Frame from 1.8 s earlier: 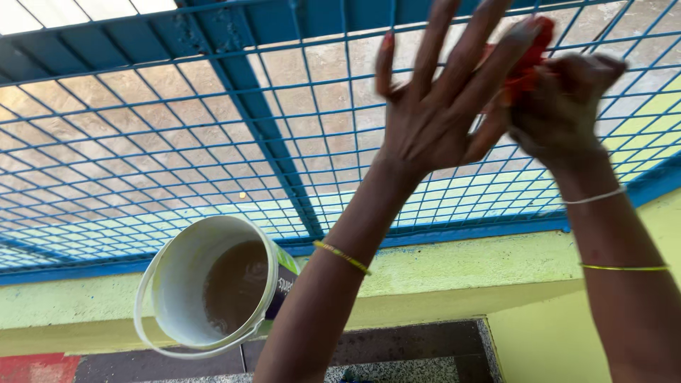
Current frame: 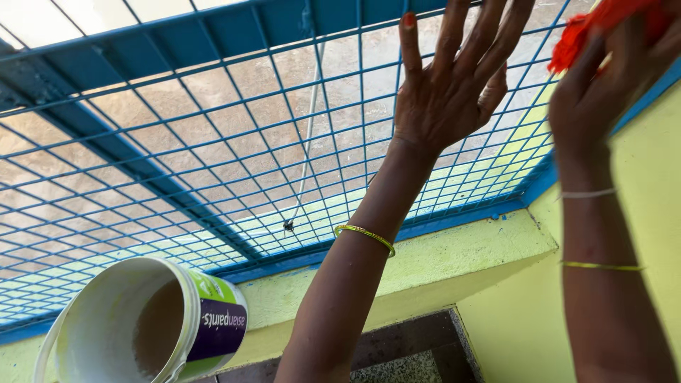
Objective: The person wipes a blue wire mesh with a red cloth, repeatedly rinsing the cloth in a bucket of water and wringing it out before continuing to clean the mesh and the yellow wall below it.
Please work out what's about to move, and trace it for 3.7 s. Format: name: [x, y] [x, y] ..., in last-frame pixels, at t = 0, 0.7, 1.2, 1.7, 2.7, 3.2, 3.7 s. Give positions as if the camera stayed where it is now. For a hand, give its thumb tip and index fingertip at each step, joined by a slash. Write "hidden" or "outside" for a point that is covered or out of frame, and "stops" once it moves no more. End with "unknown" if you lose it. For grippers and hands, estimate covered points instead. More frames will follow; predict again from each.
red cloth: [601, 27] [598, 83] [596, 120] [576, 114] [541, 105] [593, 93] [361, 150]
left hand: [498, 58]/outside [493, 69]/[534, 36] [488, 76]/[524, 41] [484, 79]/[523, 42] [497, 85]/[522, 51] [499, 81]/[536, 40] [277, 127]/[252, 97]
right hand: [589, 54]/[594, 25] outside/[673, 21] [563, 134]/[564, 113] unknown

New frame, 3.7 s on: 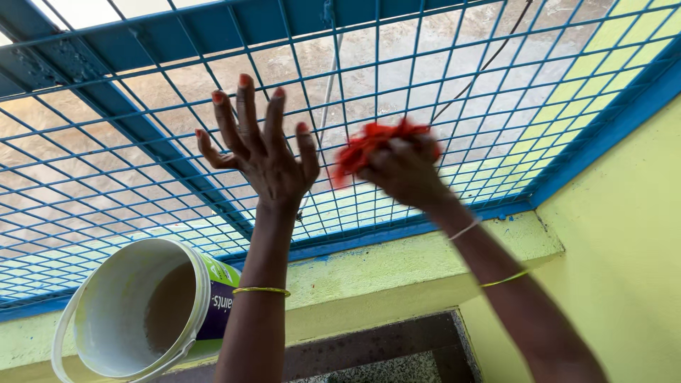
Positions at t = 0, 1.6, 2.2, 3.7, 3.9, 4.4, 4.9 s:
red cloth: [378, 147] [567, 100] [468, 97] [353, 95] [349, 99] [333, 187] [362, 155]
left hand: [300, 119]/[278, 89] [312, 124]/[300, 89] [224, 100]/[176, 63] [211, 114]/[160, 76] [211, 114]/[164, 77] [218, 113]/[171, 75] [224, 111]/[178, 72]
right hand: [374, 165]/[371, 168] [526, 104]/[581, 68] [437, 123]/[457, 100] [325, 143]/[341, 148] [346, 133]/[353, 119] [331, 193]/[333, 179] [346, 176]/[347, 162]

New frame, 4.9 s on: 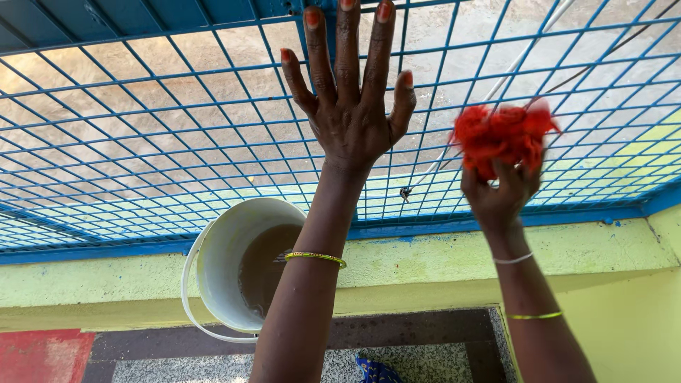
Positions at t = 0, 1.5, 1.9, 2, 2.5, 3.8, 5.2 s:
red cloth: [502, 135] [396, 172] [381, 196] [387, 199] [537, 175] [530, 131] [496, 189]
left hand: [403, 66]/[386, 15] [404, 81]/[399, 37] [401, 86]/[394, 43] [399, 87]/[393, 45] [418, 83]/[377, 35] [498, 103]/[509, 60] [533, 108]/[563, 67]
right hand: [475, 156]/[484, 140] [385, 172]/[396, 169] [355, 220]/[351, 211] [360, 231]/[356, 217] [527, 183]/[536, 170] [501, 140]/[535, 100] [485, 189]/[496, 179]

